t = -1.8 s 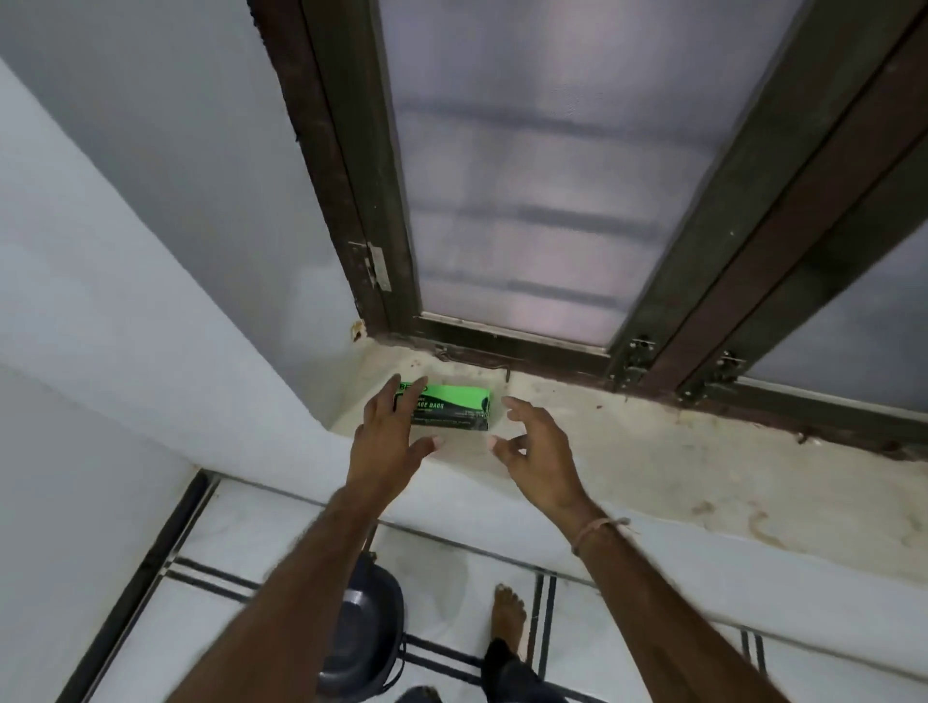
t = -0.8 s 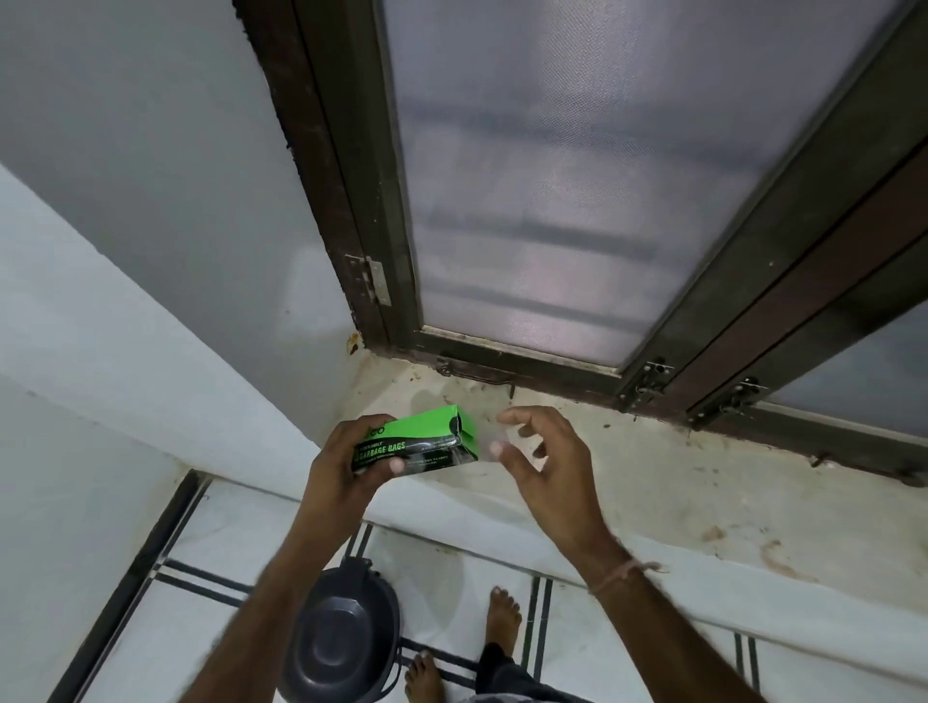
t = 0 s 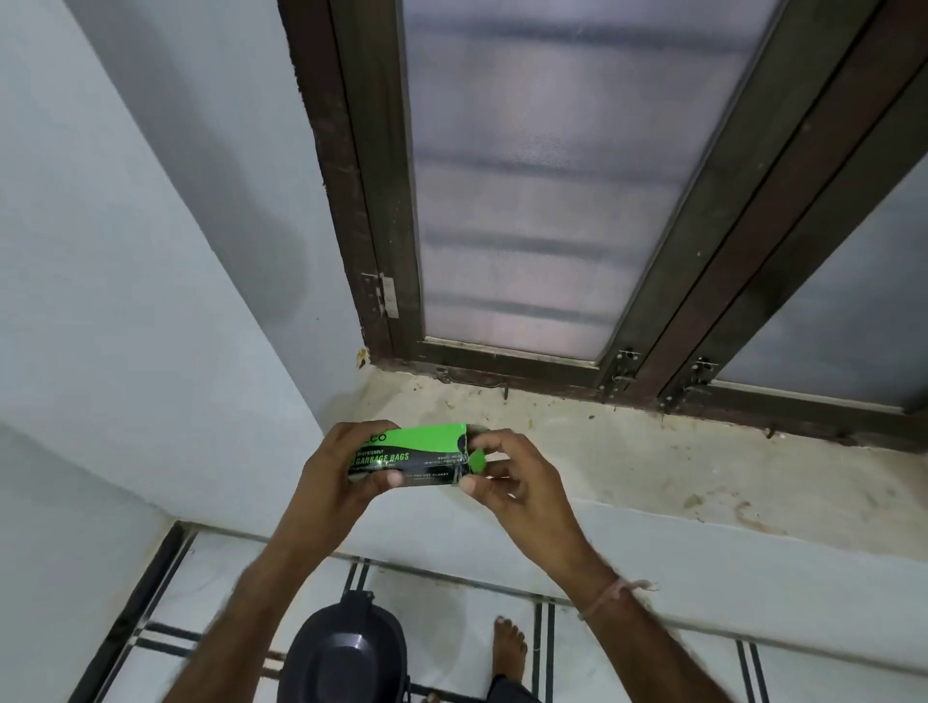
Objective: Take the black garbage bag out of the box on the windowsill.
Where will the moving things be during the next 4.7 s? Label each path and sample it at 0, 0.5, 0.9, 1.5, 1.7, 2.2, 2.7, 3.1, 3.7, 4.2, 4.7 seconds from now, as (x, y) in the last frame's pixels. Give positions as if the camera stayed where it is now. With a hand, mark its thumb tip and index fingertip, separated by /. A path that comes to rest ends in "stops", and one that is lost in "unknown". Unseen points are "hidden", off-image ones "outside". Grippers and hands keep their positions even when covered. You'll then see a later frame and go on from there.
green and black garbage bag box: (410, 455) (413, 447) (423, 418) (479, 363) (460, 390) (441, 424) (434, 423) stops
roll of black garbage bags: hidden hidden hidden (529, 389) (520, 405) (542, 421) (488, 423) (448, 503) (394, 561) (374, 560) (369, 565)
black garbage bag: hidden hidden hidden hidden hidden hidden hidden (480, 491) (441, 550) (426, 549) (425, 551)
left hand: (401, 473)/(396, 429) (399, 463)/(393, 420) (415, 438)/(407, 396) (458, 376)/(471, 326) (439, 408)/(449, 362) (406, 455)/(421, 394) (479, 403)/(483, 405) (453, 448)/(470, 447) (381, 484)/(427, 491) (370, 496)/(412, 495) (356, 497)/(406, 499)
right hand: (461, 478)/(466, 448) (495, 450)/(471, 454) (467, 444)/(473, 399) (514, 389)/(505, 379) (524, 405)/(520, 400) (554, 426)/(547, 415) (504, 427)/(500, 421) (469, 439)/(465, 463) (411, 496)/(436, 520) (420, 487)/(412, 498) (432, 491)/(428, 512)

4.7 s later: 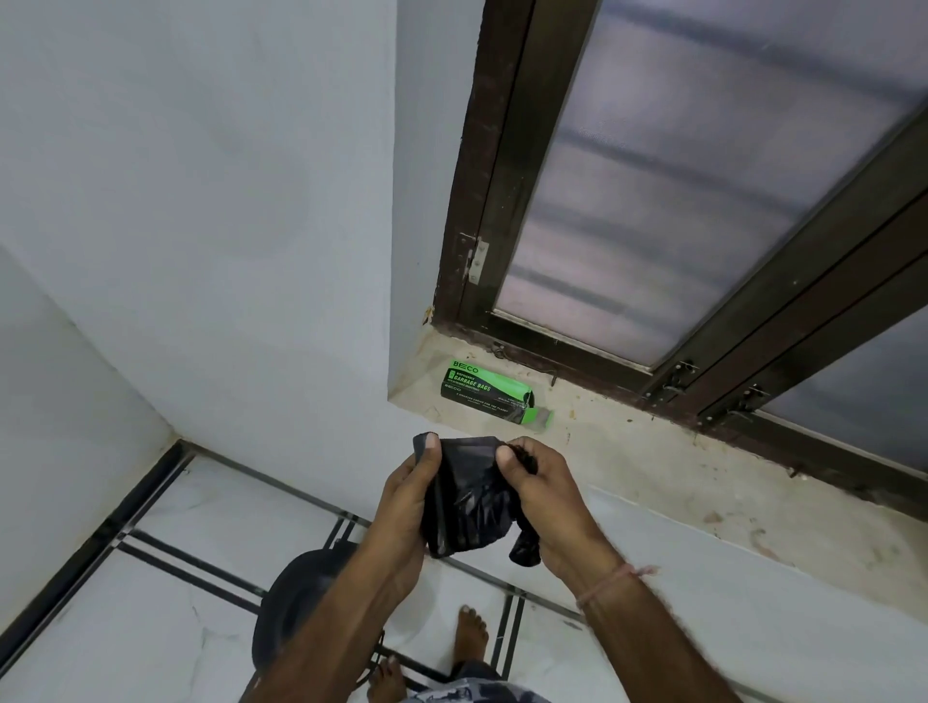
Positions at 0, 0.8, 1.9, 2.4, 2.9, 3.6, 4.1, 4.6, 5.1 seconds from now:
green and black garbage bag box: (487, 393) (487, 393) (487, 393) (487, 393) (487, 393) (487, 393) (487, 393) (503, 381) (499, 378)
roll of black garbage bags: (432, 497) (437, 517) (446, 521) (464, 516) (420, 470) (528, 400) (583, 388) (592, 393) (584, 387)
black garbage bag: (484, 497) (497, 510) (506, 525) (509, 531) (576, 498) (595, 453) (630, 450) (638, 455) (645, 443)
left hand: (436, 433)/(470, 447) (431, 440)/(472, 460) (459, 454)/(478, 477) (460, 442)/(487, 473) (412, 416)/(428, 438) (507, 367)/(509, 370) (526, 399)/(504, 356) (527, 404)/(510, 359) (514, 398)/(530, 359)
right hand: (497, 445)/(490, 464) (483, 457)/(482, 476) (473, 482)/(480, 502) (501, 453)/(496, 488) (587, 418)/(584, 432) (560, 398)/(549, 393) (608, 387)/(597, 384) (616, 392)/(605, 388) (614, 385)/(605, 380)

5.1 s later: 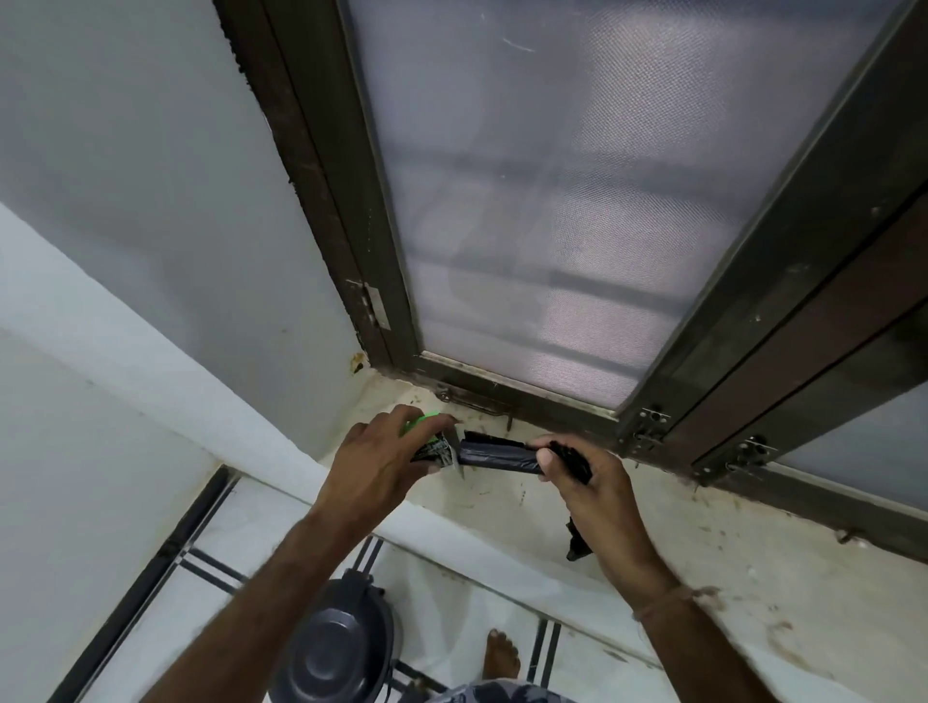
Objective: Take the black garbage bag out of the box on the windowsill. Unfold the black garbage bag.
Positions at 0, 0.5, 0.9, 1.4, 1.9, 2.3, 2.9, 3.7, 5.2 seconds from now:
green and black garbage bag box: (415, 441) (446, 451) (470, 441) (458, 453) (448, 451) (441, 458) (445, 471) (431, 450) (431, 450)
black garbage bag: (577, 530) (558, 519) (538, 513) (578, 451) (578, 524) (559, 516) (546, 525) (507, 551) outside
left hand: (433, 464)/(447, 417) (460, 479)/(460, 417) (492, 466)/(494, 420) (464, 484)/(457, 432) (451, 483)/(445, 434) (441, 488)/(435, 438) (446, 495)/(441, 449) (450, 491)/(432, 478) outside
right hand: (541, 451)/(532, 444) (511, 448)/(498, 440) (486, 466)/(488, 446) (539, 451)/(546, 430) (554, 437)/(537, 460) (506, 459)/(502, 431) (495, 466)/(503, 455) (504, 470)/(475, 491) outside

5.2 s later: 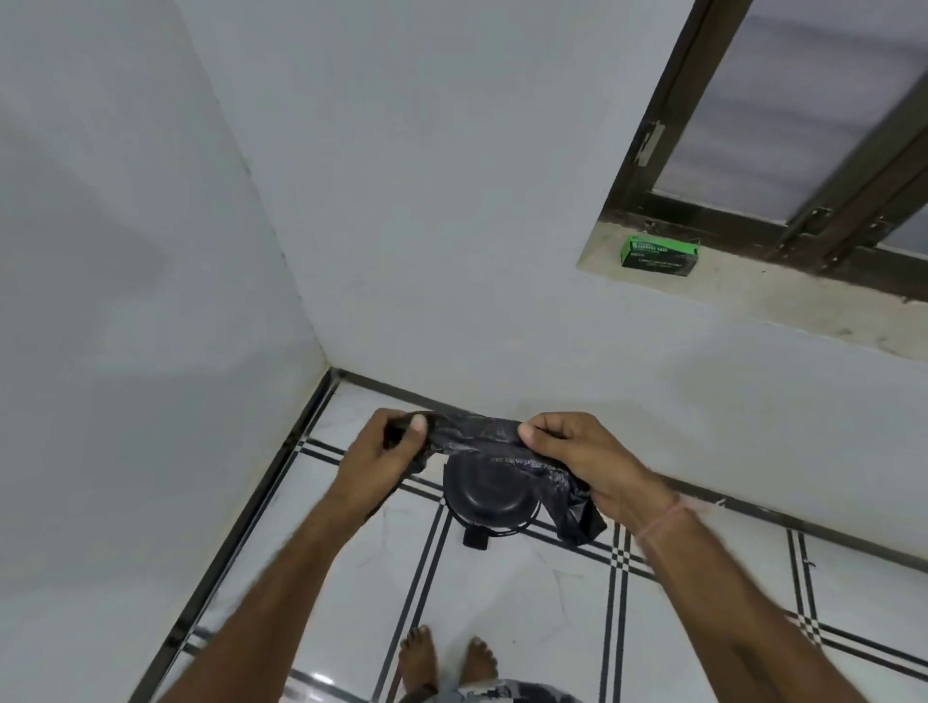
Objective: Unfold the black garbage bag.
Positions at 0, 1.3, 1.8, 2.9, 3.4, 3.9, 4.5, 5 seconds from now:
black garbage bag: (500, 452) (432, 501) (425, 510) (454, 558) (473, 521) (472, 538) (451, 505) (451, 503)
left hand: (421, 414)/(426, 424) (414, 453)/(423, 478) (410, 459)/(430, 468) (392, 459)/(424, 476) (464, 468)/(482, 495) (485, 504)/(492, 524) (457, 467)/(476, 486) (428, 464)/(441, 475)
right hand: (517, 431)/(512, 445) (450, 449)/(447, 450) (460, 477)/(454, 473) (535, 470)/(510, 477) (519, 424)/(495, 455) (501, 413)/(484, 446) (466, 468)/(461, 477) (498, 465)/(485, 470)

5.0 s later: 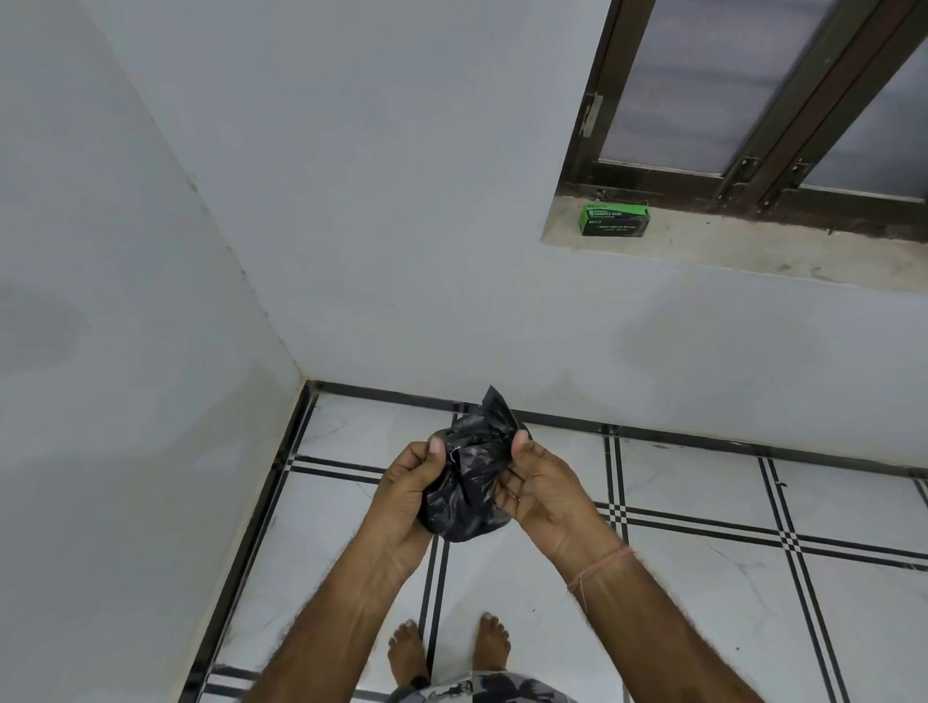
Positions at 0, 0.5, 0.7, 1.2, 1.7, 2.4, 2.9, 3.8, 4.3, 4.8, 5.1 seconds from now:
black garbage bag: (471, 474) (477, 492) (477, 502) (482, 472) (505, 441) (481, 466) (488, 454) (481, 512) (456, 505) (447, 442) (449, 418)
left hand: (444, 441)/(457, 450) (407, 435)/(437, 452) (399, 418)/(422, 437) (430, 451)/(432, 449) (455, 402)/(478, 431) (407, 425)/(429, 427) (336, 446)/(356, 441) (364, 433)/(426, 455) (357, 445)/(408, 466) (324, 384)/(369, 392) (341, 366)/(380, 376)
right hand: (509, 431)/(496, 439) (543, 415)/(523, 431) (509, 467)/(502, 469) (555, 407)/(519, 430) (544, 412)/(506, 421) (536, 428)/(506, 452) (628, 399)/(617, 389) (546, 424)/(518, 456) (519, 442)/(498, 474) (570, 387)/(531, 404) (551, 367)/(522, 384)

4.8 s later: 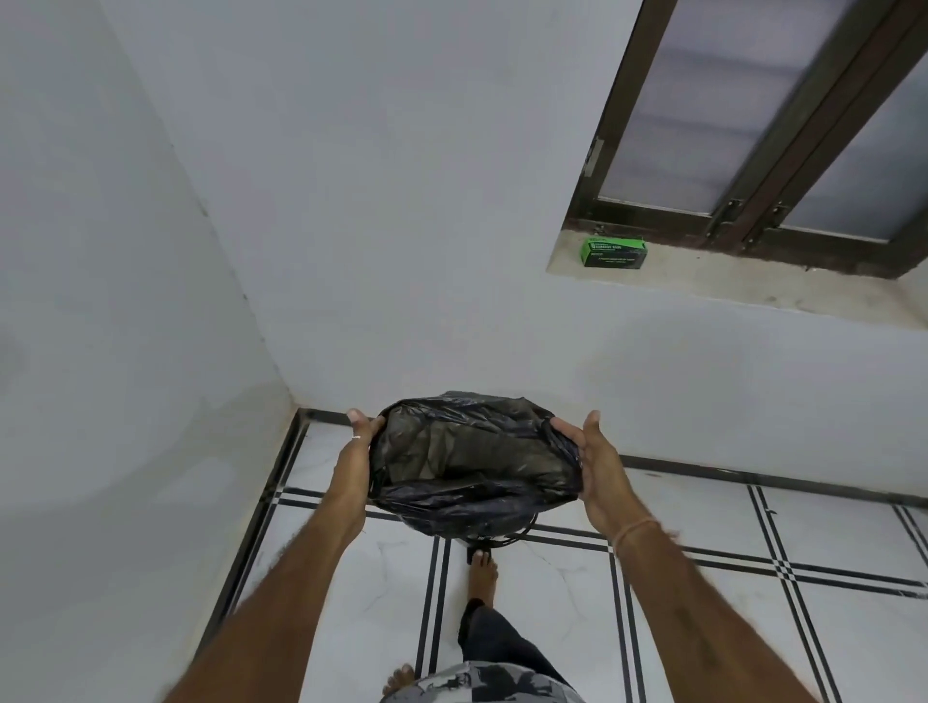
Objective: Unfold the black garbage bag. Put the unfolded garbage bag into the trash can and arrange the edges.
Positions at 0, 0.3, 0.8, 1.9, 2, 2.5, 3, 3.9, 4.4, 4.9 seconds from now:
black garbage bag: (473, 464) (471, 440) (492, 442) (503, 469) (504, 467) (490, 485) (491, 481) (488, 480) (489, 485) (487, 477)
left hand: (354, 403)/(391, 413) (367, 386)/(400, 398) (413, 403)/(437, 417) (443, 439)/(469, 453) (451, 443)/(476, 455) (485, 477)/(472, 462) (475, 489)/(464, 462) (452, 447)/(454, 448) stops
right hand: (593, 408)/(551, 425) (570, 389)/(538, 407) (567, 404)/(543, 424) (582, 452)/(553, 457) (576, 456)/(547, 458) (501, 466)/(502, 473) (516, 457)/(511, 463) (521, 465)/(521, 465) (515, 467)/(523, 459) (507, 449)/(510, 459)

